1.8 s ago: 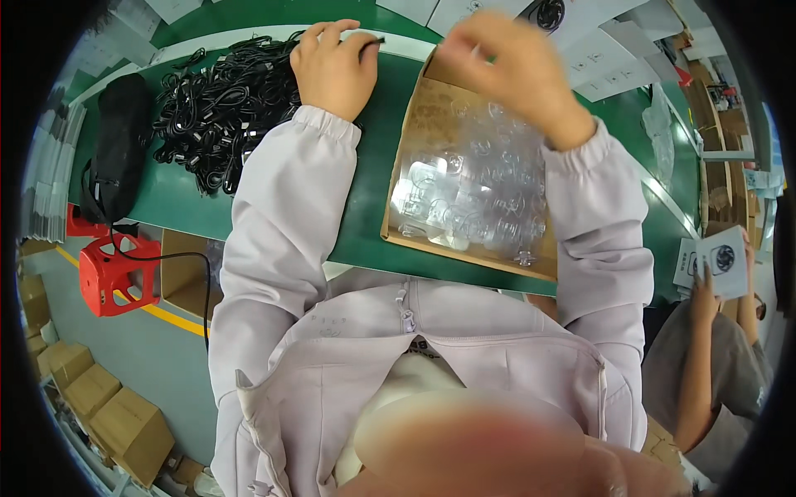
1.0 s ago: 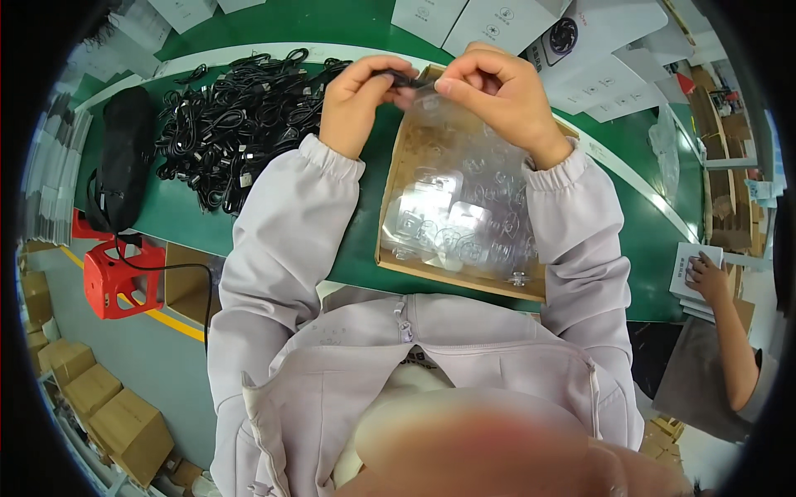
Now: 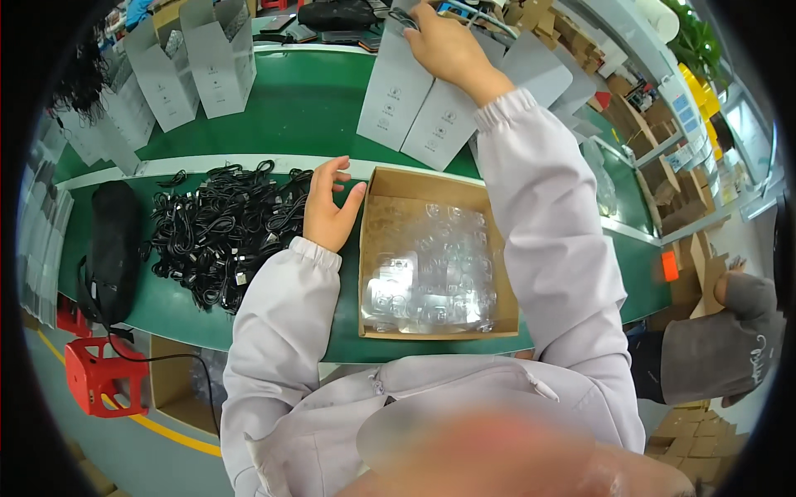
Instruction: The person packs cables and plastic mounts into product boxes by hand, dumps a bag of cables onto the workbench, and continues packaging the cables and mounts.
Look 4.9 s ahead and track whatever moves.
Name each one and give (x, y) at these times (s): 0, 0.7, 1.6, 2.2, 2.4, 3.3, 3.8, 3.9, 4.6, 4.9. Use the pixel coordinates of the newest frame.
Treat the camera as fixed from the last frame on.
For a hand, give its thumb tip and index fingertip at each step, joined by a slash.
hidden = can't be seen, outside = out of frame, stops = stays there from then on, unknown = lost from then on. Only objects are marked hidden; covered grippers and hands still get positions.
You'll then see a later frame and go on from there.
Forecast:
coiled black USB cable: hidden hidden hidden (320, 194) (326, 203) (310, 194) (318, 199) (320, 201) (331, 207) (335, 218)
clear plastic mount: hidden hidden hidden (369, 245) (362, 239) (354, 229) (362, 215) (360, 211) (349, 201) (345, 202)
left hand: (358, 188)/(345, 160) (344, 182)/(333, 160) (323, 201)/(324, 173) (325, 196)/(324, 187) (329, 203)/(326, 190) (323, 188)/(315, 169) (328, 195)/(328, 172) (327, 196)/(329, 172) (330, 209)/(337, 197) (332, 216)/(337, 200)
right hand: (404, 34)/(415, 21) (383, 65)/(397, 56) (396, 279)/(376, 255) (383, 252)/(391, 243) (381, 241)/(389, 236) (372, 230)/(382, 225) (364, 208)/(365, 203) (362, 196)/(362, 193) (348, 188)/(350, 192) (345, 178)/(343, 183)

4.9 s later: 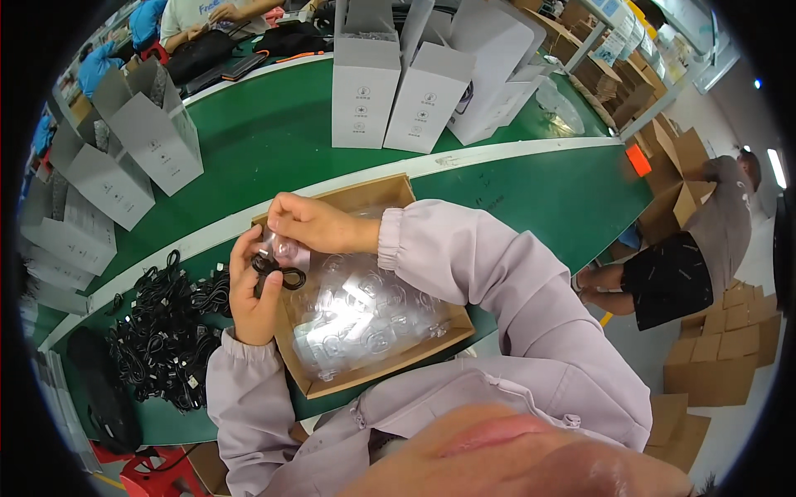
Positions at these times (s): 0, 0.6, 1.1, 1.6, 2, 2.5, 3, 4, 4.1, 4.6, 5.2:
coiled black USB cable: (279, 272) (271, 278) (241, 282) (238, 273) (240, 269) (218, 268) (204, 273) (194, 240) (190, 229) (179, 70) (186, 82)
clear plastic mount: (284, 248) (281, 271) (254, 262) (243, 257) (235, 264) (213, 263) (204, 262) (191, 239) (187, 231) hidden hidden
left hand: (275, 273)/(273, 251) (269, 280)/(252, 254) (252, 285)/(237, 262) (233, 283)/(226, 265) (235, 288)/(228, 275) (215, 292)/(207, 281) (199, 295)/(193, 278) (171, 280)/(151, 267) (169, 276)/(149, 263) (175, 270)/(158, 257) (177, 268)/(160, 255)
right hand: (271, 223)/(273, 229) (252, 266)/(257, 266) (258, 302)/(238, 270) (249, 285)/(220, 254) (245, 286)/(222, 264) (222, 281)/(204, 255) (211, 286)/(200, 259) (190, 255)/(190, 237) (186, 239)/(189, 219) (160, 70)/(175, 59) (195, 82)/(188, 70)

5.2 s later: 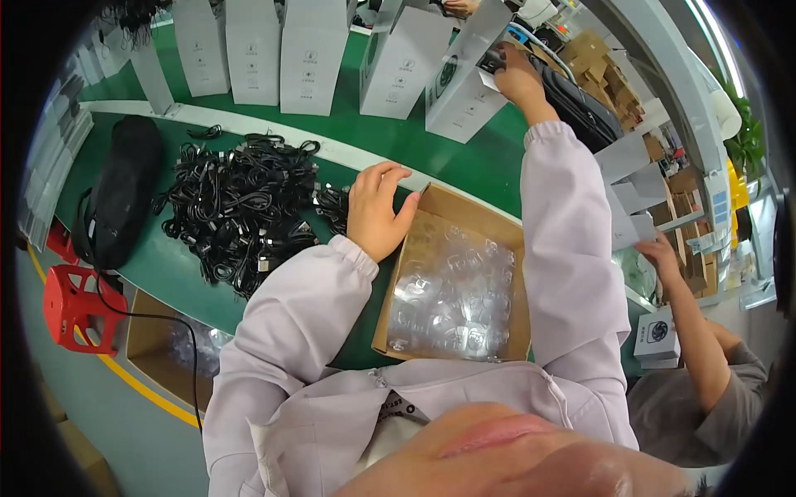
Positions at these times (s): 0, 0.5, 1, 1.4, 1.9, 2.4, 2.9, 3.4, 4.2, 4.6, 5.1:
coiled black USB cable: hidden hidden hidden (394, 177) (421, 210) (533, 40) (488, 56) (490, 69) hidden hidden hidden
clear plastic mount: hidden hidden hidden (438, 221) (428, 191) (538, 50) hidden hidden hidden hidden hidden
coiled black USB cable: hidden hidden hidden hidden hidden hidden hidden hidden hidden (377, 203) (394, 203)
left hand: (412, 197)/(406, 173) (410, 190)/(408, 166) (391, 200)/(380, 194) (389, 166)/(388, 154) (409, 187)/(411, 175) (407, 191)/(403, 167) (419, 197)/(415, 174) (395, 202)/(368, 183) (393, 176)/(367, 185) (349, 137)/(372, 164) (390, 176)/(387, 165)
right hand: (503, 70)/(499, 53) (512, 80)/(507, 73) (441, 237)/(449, 222) (440, 212)/(440, 205) (438, 179)/(423, 180) (514, 49)/(535, 37) (492, 69)/(480, 48) (496, 74)/(492, 60) (455, 188)/(462, 171) (426, 263)/(421, 234) (444, 183)/(450, 175)

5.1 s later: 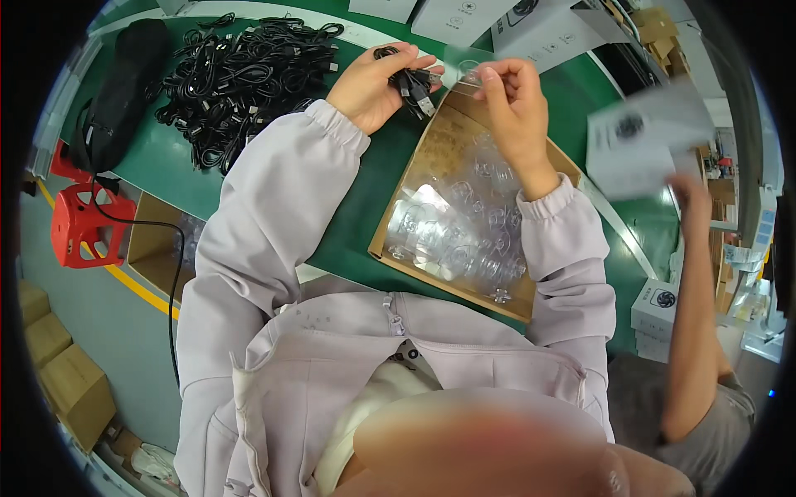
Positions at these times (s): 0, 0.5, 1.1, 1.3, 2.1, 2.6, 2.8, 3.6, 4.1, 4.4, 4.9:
coiled black USB cable: (418, 92) (428, 74) (505, 40) outside outside hidden hidden hidden hidden hidden hidden
clear plastic mount: (468, 75) (473, 70) (508, 51) outside hidden hidden hidden hidden hidden hidden hidden
coiled black USB cable: hidden hidden (417, 103) (407, 97) (406, 94) (406, 95) (394, 83) (413, 71) (442, 63) outside outside
clear plastic mount: hidden hidden hidden hidden hidden hidden hidden (494, 131) (422, 53) outside hidden
coiled black USB cable: hidden (392, 61) (398, 74) (390, 68) (390, 65) (393, 80) (380, 74) (399, 90) (404, 71) (393, 71) (404, 73)
left hand: (415, 60)/(414, 51) (427, 66)/(424, 43) (423, 54)/(429, 64) (415, 49)/(421, 60) (408, 39)/(419, 60) (404, 38)/(416, 56) (384, 39)/(384, 41) (413, 43)/(429, 49) (442, 81)/(428, 59) (433, 66)/(420, 47) (441, 69)/(431, 58)
right hand: (479, 75)/(488, 70) (476, 77)/(488, 42) (499, 47)/(534, 15) outside (566, 6)/outside (554, 6)/(556, 7) (553, 2)/outside (502, 135)/(495, 124) (429, 64)/(427, 45) outside (556, 7)/outside

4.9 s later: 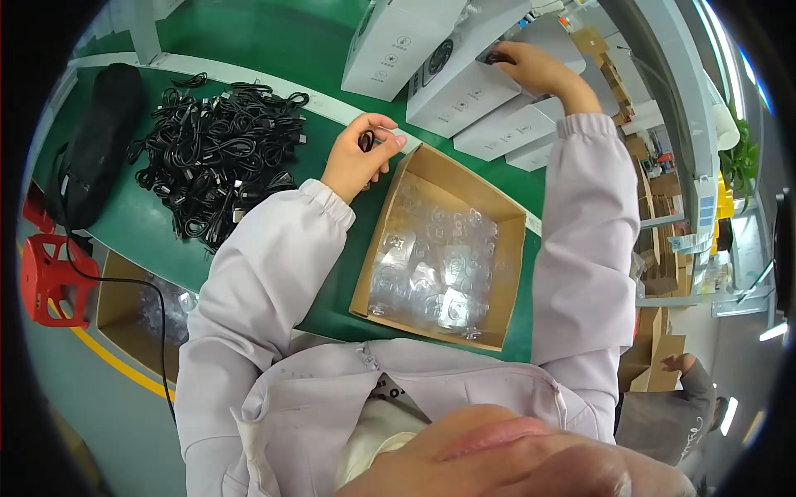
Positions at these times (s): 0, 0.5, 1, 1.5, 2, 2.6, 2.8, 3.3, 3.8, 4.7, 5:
coiled black USB cable: (367, 144) (347, 141) (355, 120) (364, 141) (391, 142) (517, 39) (518, 53) (544, 44) (503, 86) hidden hidden
clear plastic mount: hidden hidden hidden (416, 191) (401, 148) (514, 40) (519, 58) (538, 51) hidden hidden hidden
left hand: (401, 139)/(390, 128) (352, 128)/(341, 109) (358, 106)/(369, 105) (357, 104)/(370, 119) (383, 120)/(392, 111) (383, 117)/(390, 112) (383, 120)/(392, 116) (386, 121)/(396, 119) (388, 123)/(399, 121) (418, 170)/(416, 130) (422, 158)/(421, 140)
right hand: (499, 66)/(495, 52) (506, 72)/(512, 78) (525, 87)/(535, 75) (419, 182)/(423, 173) (404, 129)/(394, 124) (511, 39)/(517, 22) (510, 54)/(507, 41) (535, 45)/(525, 37) (495, 103)/(492, 85) (467, 240)/(466, 214) (465, 247)/(463, 227)

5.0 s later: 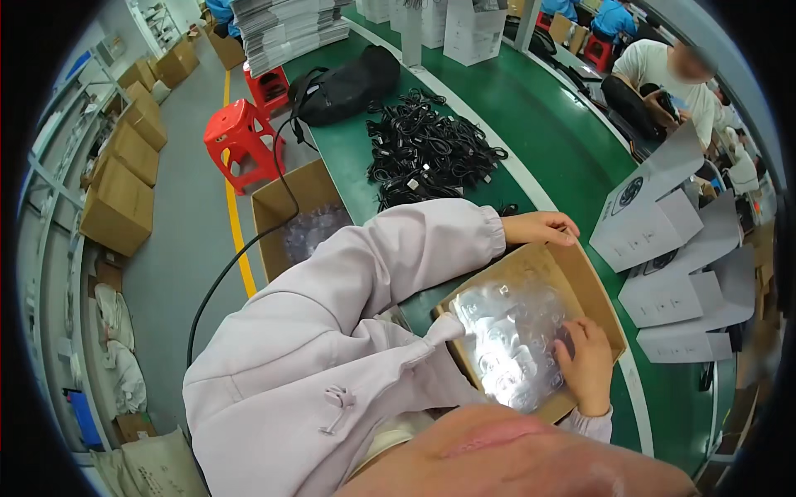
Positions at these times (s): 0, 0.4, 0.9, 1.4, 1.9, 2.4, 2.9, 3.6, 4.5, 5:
left hand: (569, 245)/(577, 235) (563, 246)/(564, 253) (574, 225)/(580, 206) (359, 123)/(350, 151) (339, 208)/(337, 225) (336, 224)/(339, 234) (341, 233)/(344, 235) (392, 223)/(388, 220) (394, 179)/(393, 197) (352, 119)/(362, 172)
right hand: (561, 346)/(569, 326) (566, 346)/(568, 328) (566, 343)/(568, 328) (567, 321)/(571, 305) (559, 317)/(564, 303) stops

